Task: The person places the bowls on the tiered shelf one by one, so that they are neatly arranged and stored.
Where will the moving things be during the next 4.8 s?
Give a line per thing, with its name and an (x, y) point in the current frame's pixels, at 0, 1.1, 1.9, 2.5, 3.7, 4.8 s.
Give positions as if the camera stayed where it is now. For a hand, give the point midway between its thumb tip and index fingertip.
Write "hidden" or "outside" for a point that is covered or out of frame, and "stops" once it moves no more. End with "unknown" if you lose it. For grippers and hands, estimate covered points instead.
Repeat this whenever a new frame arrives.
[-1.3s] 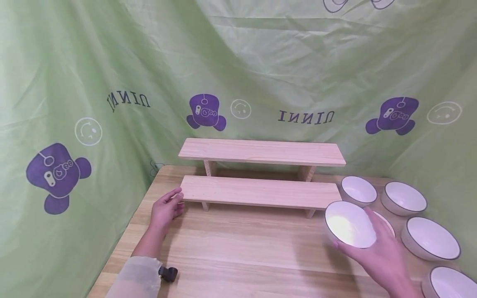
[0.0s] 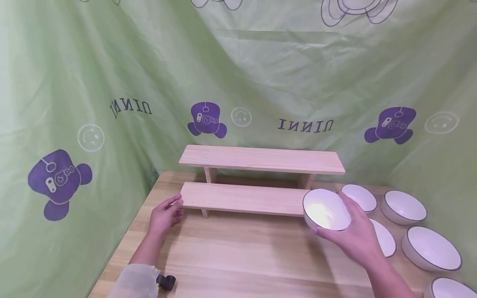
white bowl with dark rim: (326, 212) (307, 198) (292, 187) (284, 180) (264, 170) (238, 159)
right hand: (329, 211) (310, 195) (295, 185) (286, 179) (266, 169) (239, 157)

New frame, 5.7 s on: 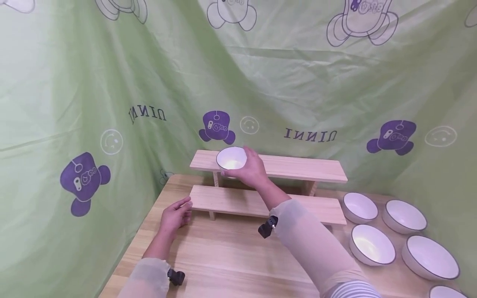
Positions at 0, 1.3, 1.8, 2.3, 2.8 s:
right hand: (233, 159) (230, 151) (244, 163) (265, 180) (286, 192)

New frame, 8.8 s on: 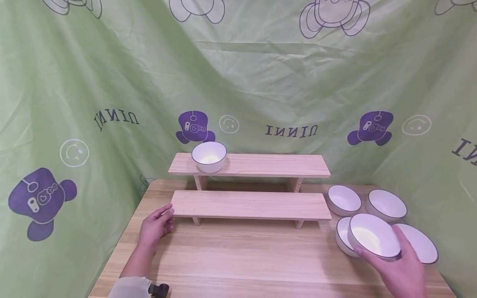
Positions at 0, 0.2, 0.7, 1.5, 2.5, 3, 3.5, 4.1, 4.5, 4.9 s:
white bowl with dark rim: hidden (371, 236) (365, 230) (350, 219) (325, 201) (312, 192) (298, 182) (283, 175) (273, 168) (267, 164)

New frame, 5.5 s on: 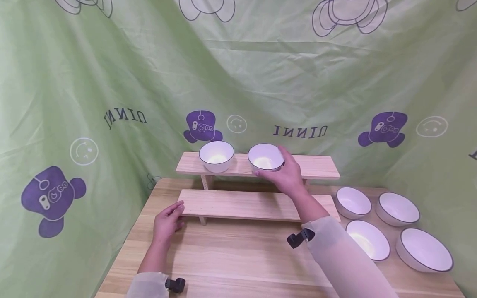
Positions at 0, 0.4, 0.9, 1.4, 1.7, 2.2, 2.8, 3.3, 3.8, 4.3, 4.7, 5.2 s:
right hand: (268, 158) (262, 155) (263, 154) (263, 154) (263, 154) (264, 155) (271, 155) (280, 161) (285, 169) (296, 180) (308, 186) (318, 194)

